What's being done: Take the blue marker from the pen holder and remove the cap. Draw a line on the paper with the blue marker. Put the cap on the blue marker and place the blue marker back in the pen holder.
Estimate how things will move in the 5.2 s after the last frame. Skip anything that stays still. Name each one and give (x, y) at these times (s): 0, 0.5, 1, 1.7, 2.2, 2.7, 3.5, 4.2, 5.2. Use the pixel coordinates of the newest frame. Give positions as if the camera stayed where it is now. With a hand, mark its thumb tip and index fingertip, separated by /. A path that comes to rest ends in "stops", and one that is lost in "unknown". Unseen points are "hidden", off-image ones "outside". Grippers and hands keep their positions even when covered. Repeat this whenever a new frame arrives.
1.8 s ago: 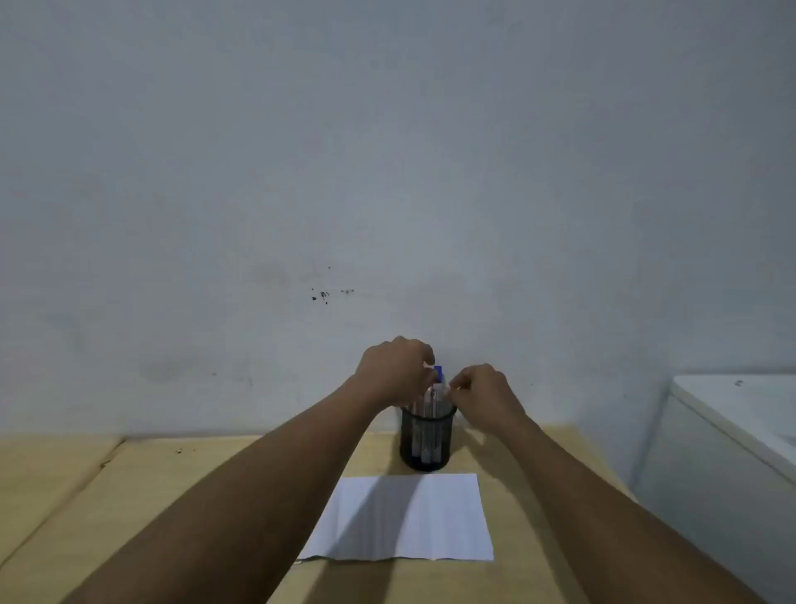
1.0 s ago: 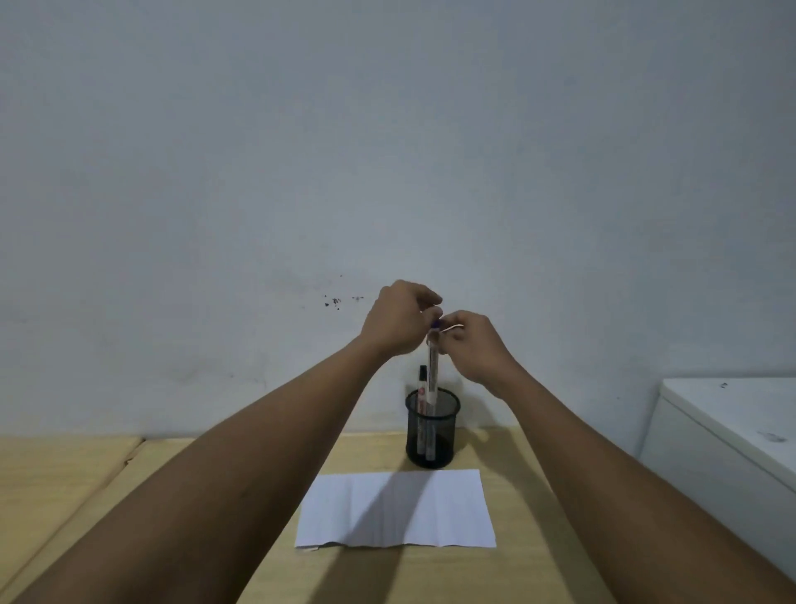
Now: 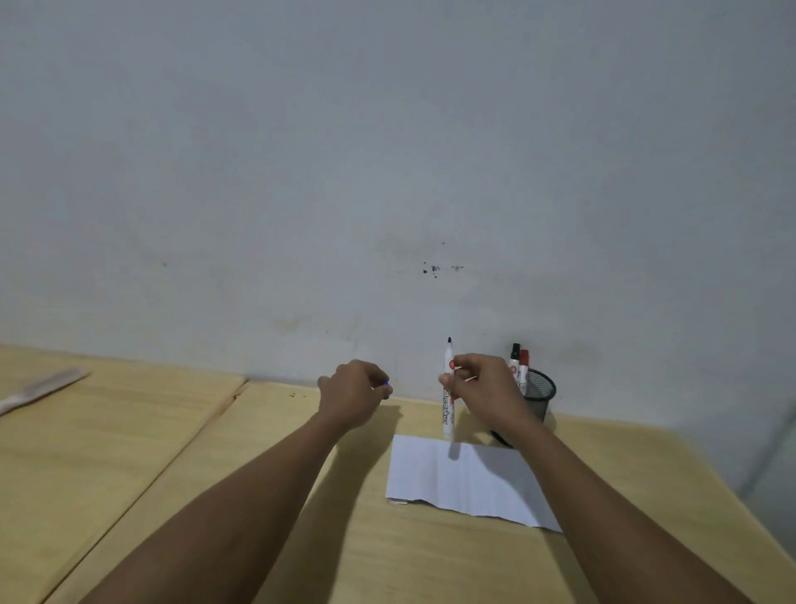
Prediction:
blue marker: (449, 391) (438, 390) (430, 398) (434, 406) (433, 409) (467, 374) (567, 320) (557, 341) (531, 395)
blue marker cap: (386, 385) (380, 412) (379, 416) (379, 416) (379, 416) (379, 416) (495, 340) (577, 306) (536, 358)
red marker: (522, 377) (522, 377) (522, 377) (522, 377) (522, 377) (522, 377) (522, 377) (522, 377) (512, 336)
red marker cap: (524, 356) (524, 356) (524, 356) (524, 356) (524, 356) (524, 356) (524, 356) (524, 356) (492, 311)
left hand: (388, 383)/(389, 380) (384, 414)/(378, 390) (403, 470)/(398, 444) (396, 475)/(397, 452) (395, 476)/(397, 454) (395, 413)/(380, 392) (491, 345)/(497, 333) (558, 311)/(543, 305) (535, 350)/(534, 348)
right hand: (440, 379)/(445, 371) (447, 371)/(437, 363) (404, 407)/(408, 416) (404, 418)/(406, 423) (403, 423)/(404, 430) (439, 376)/(435, 386) (529, 316)/(516, 332) (561, 322)/(562, 324) (556, 358)/(549, 334)

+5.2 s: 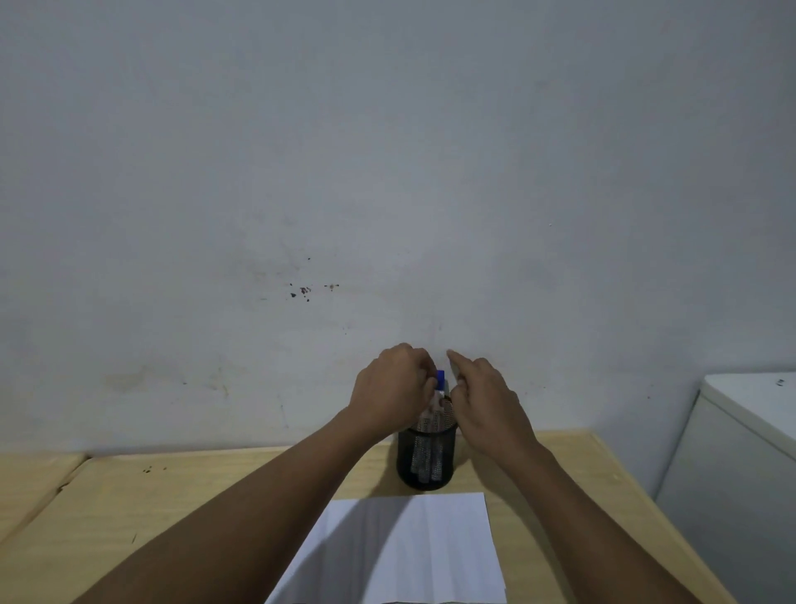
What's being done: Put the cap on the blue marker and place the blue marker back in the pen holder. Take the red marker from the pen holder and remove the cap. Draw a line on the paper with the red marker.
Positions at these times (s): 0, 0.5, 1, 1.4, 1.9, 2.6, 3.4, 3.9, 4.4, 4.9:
red marker: (396, 371) (380, 336) (349, 360) (349, 403) (375, 435) (339, 466) (345, 466) (346, 468) (365, 429) (409, 382)
red marker cap: (372, 336) (335, 307) (268, 363) (246, 410) (240, 449) (233, 494) (233, 494) (233, 494) (233, 494) (273, 412)
left hand: (432, 372)/(432, 369) (322, 297)/(332, 294) (257, 347)/(265, 353) (244, 392)/(241, 402) (242, 489)/(236, 461) (266, 581)/(275, 534) (261, 578)/(278, 535) (260, 580)/(278, 533) (252, 496)/(236, 453) (277, 424)/(284, 408)
right hand: (457, 378)/(449, 349) (401, 357)/(402, 339) (306, 355)/(303, 352) (299, 412)/(305, 396) (335, 449)/(341, 438) (283, 490)/(290, 495) (284, 492)/(287, 504) (282, 498)/(286, 509) (303, 446)/(305, 451) (345, 388)/(343, 405)

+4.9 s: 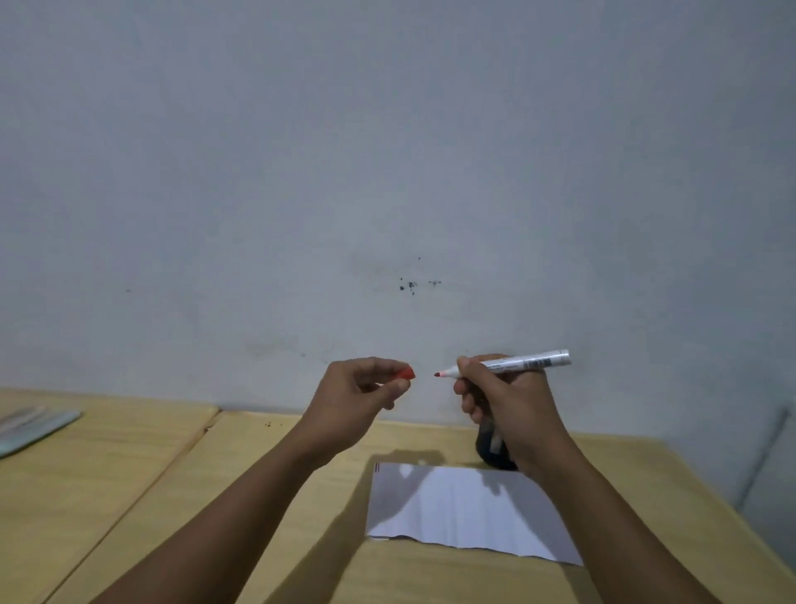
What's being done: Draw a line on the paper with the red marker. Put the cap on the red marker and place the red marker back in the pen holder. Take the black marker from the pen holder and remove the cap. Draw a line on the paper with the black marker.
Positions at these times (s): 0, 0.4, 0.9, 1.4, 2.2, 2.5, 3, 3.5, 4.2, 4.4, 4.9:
red marker: (506, 365) (592, 314) (567, 304) (551, 354) (517, 411) stops
red marker cap: (405, 372) (496, 331) (536, 303) (562, 316) (521, 371) stops
black marker: (505, 405) (505, 405) (505, 405) (505, 405) (492, 388) (493, 323) (509, 301) (476, 326) (462, 398) (456, 402) (423, 429)
black marker cap: (512, 367) (512, 367) (512, 367) (512, 367) (489, 352) (453, 283) (438, 299) (412, 314) (377, 392) (369, 409) (352, 447)
left hand: (406, 383)/(411, 371) (493, 343)/(501, 325) (542, 304)/(537, 285) (519, 359)/(504, 343) (498, 354)/(489, 333) (466, 281)/(464, 274) (435, 287)/(440, 294) (407, 296)/(413, 304) (363, 430)/(356, 429) (361, 440)/(356, 426) (377, 482)/(361, 468)
right hand: (462, 359)/(456, 374) (519, 312)/(507, 332) (541, 326)/(559, 292) (551, 337)/(567, 306) (527, 367)/(530, 345) (497, 339)/(499, 327) (491, 289)/(483, 291) (455, 328)/(451, 312) (438, 406)/(440, 391) (431, 413)/(435, 397) (394, 429)/(390, 430)

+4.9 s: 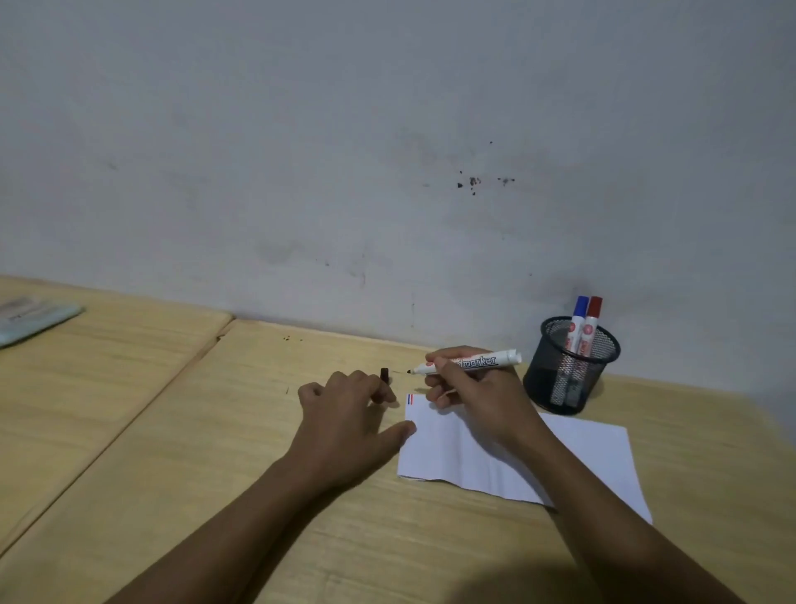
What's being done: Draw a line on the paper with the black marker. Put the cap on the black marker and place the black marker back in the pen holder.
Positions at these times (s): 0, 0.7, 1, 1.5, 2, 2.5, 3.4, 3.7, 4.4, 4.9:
black marker: (468, 364) (465, 373) (463, 374) (462, 377) (506, 339) (640, 322) outside outside (718, 244) (675, 275)
black marker cap: (384, 375) (384, 375) (384, 375) (384, 375) (384, 375) (460, 321) (678, 267) (660, 277) (601, 265) (689, 225)
left hand: (413, 420)/(394, 402) (409, 426)/(412, 416) (411, 426)/(413, 417) (411, 427)/(412, 415) (415, 418)/(382, 349) (450, 317)/(454, 315) (678, 283)/(698, 257) (652, 286)/(668, 271) (627, 262)/(617, 259) (619, 310)/(603, 261)
right hand: (436, 362)/(431, 363) (426, 383)/(427, 391) (423, 384)/(424, 390) (423, 392)/(424, 398) (462, 339)/(458, 341) (560, 312)/(549, 322) (722, 216)/(681, 273) (684, 231)/(666, 282) (663, 251)/(669, 266) (662, 260)/(662, 251)

